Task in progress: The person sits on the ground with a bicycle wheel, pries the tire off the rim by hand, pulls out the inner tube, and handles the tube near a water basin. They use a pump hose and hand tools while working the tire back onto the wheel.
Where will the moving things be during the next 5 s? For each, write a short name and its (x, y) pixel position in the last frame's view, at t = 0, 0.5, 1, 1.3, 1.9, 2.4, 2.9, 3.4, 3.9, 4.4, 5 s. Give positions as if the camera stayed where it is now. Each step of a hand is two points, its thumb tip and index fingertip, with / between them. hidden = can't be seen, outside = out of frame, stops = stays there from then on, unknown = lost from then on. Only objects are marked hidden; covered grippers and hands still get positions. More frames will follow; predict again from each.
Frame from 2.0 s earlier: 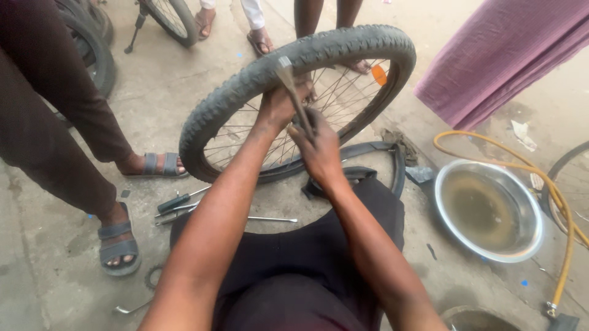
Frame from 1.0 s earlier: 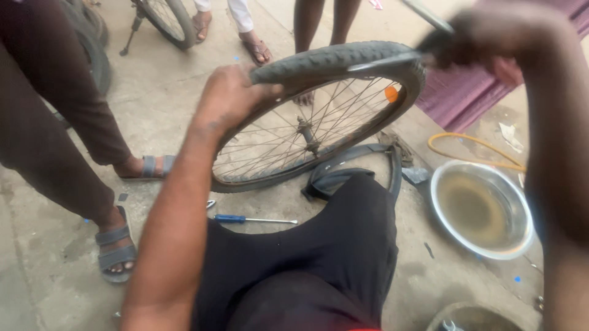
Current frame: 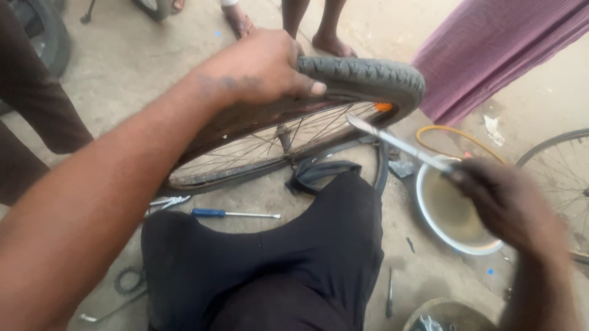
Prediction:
bicycle wheel with knobby tire: (287, 124) (292, 126) (280, 111) (268, 109) (257, 97) (261, 103) (253, 103) (209, 100) (210, 106) (212, 111) (247, 118)
long red-handled screwdriver: (419, 154) (439, 113) (426, 94) (359, 103) (310, 118) (271, 150) (254, 133) (189, 146) (181, 155) (174, 165) (243, 172)
short metal tire lever: (390, 292) (390, 292) (390, 292) (390, 292) (390, 292) (390, 292) (390, 292) (390, 292) (365, 285) (420, 248) (352, 141)
left hand: (321, 93)/(290, 88) (337, 97)/(314, 85) (326, 67)/(307, 46) (314, 48)/(303, 33) (302, 55)/(292, 37) (296, 92)/(271, 59) (257, 122)/(234, 91) (204, 81)/(187, 52) unknown
right hand: (457, 177)/(451, 173) (473, 128)/(478, 131) (492, 118)/(484, 110) (397, 124)/(381, 110) (312, 170)/(321, 143) (263, 164)/(272, 148) (245, 169)/(256, 148) (204, 175)/(210, 155) (357, 288)/(360, 293) (419, 245)/(417, 244) (360, 163)/(360, 149)

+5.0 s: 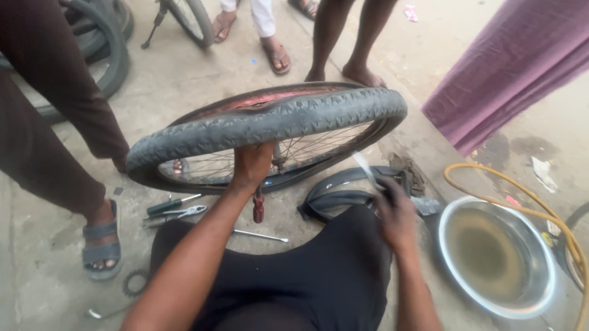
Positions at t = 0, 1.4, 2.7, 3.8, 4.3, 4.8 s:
bicycle wheel with knobby tire: (269, 140) (261, 163) (263, 142) (256, 143) (265, 131) (230, 142)
long red-handled screwdriver: (259, 191) (278, 228) (278, 197) (256, 177) (243, 210) (273, 223)
short metal tire lever: (368, 172) hidden (246, 83) (116, 128) (219, 121) hidden
left hand: (267, 136)/(268, 125) (278, 165)/(269, 147) (281, 154)/(277, 153) (271, 150)/(268, 146) (267, 192)/(243, 157) (213, 122)/(164, 92)
right hand: (381, 196)/(382, 180) (339, 86)/(346, 96) (338, 104)/(348, 109) (282, 112)/(283, 88) (294, 105)/(296, 111) (291, 229)/(287, 220)

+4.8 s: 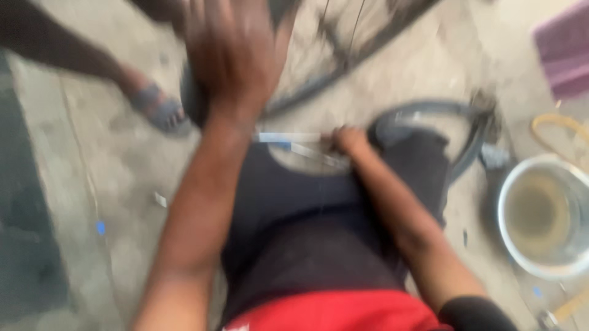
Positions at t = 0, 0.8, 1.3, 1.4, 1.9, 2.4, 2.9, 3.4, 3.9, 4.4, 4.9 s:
bicycle wheel with knobby tire: (313, 46) (341, 17) (368, 39) (369, 40) (365, 21) (362, 29) (365, 31) (355, 16) (361, 19) (349, 13) outside
long red-handled screwdriver: (308, 138) (387, 91) (547, 30) (555, 33) (395, 84) (519, 58) (547, 19) (457, 25) (502, 51) (488, 31) (357, 56)
left hand: (295, 14)/outside outside outside outside outside outside outside outside outside outside outside
right hand: (326, 147)/(323, 138) (418, 105)/(432, 90) outside outside (392, 103)/(386, 120) (573, 101)/(587, 104) outside (485, 83)/(494, 73) (561, 122)/(562, 88) (523, 98)/(526, 71) (356, 102)/(367, 79)

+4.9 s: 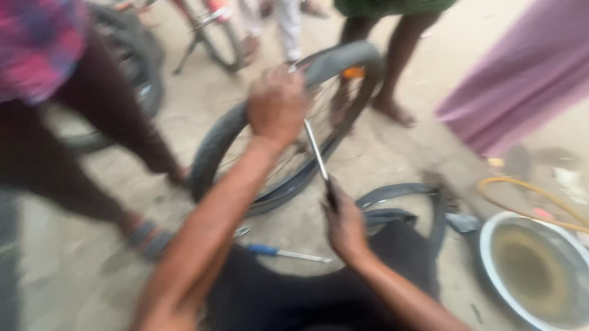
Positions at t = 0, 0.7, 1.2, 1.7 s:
bicycle wheel with knobby tire: (287, 131) (289, 145) (252, 145) (241, 148)
long red-handled screwdriver: (320, 165) (279, 172) (236, 170) (217, 178)
left hand: (306, 87)/(295, 82) (295, 178)/(278, 158) (238, 140)/(235, 135) (216, 140)/(212, 135)
right hand: (330, 201)/(333, 181) (271, 196)/(273, 184) (238, 190)/(241, 172) (356, 314)/(361, 319)

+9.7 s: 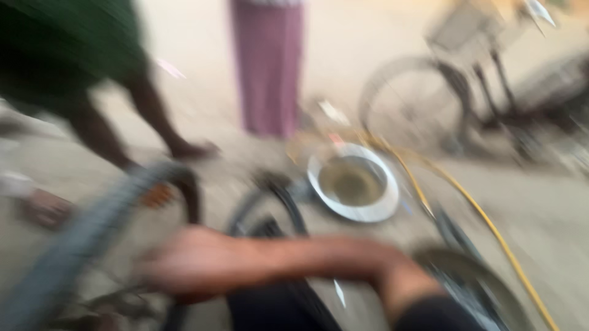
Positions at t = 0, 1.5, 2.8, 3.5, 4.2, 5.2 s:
bicycle wheel with knobby tire: (106, 253) (155, 292) (143, 281) (134, 284) (126, 286) (125, 290)
long red-handled screwdriver: hidden outside (166, 316) (143, 307) (134, 330) (134, 330)
flat metal tire lever: hidden (185, 188) (191, 268) (150, 274) (204, 243) (160, 181)
left hand: (150, 302)/(124, 306) (209, 254)/(180, 253) (175, 246)/(160, 249) (115, 188)/(89, 202) (109, 212)/(77, 206) (56, 236)/(65, 231)
right hand: (157, 286)/(148, 276) (169, 192)/(169, 186) (188, 279)/(182, 272) (144, 293)/(145, 292) (203, 254)/(197, 242) (164, 185)/(174, 187)

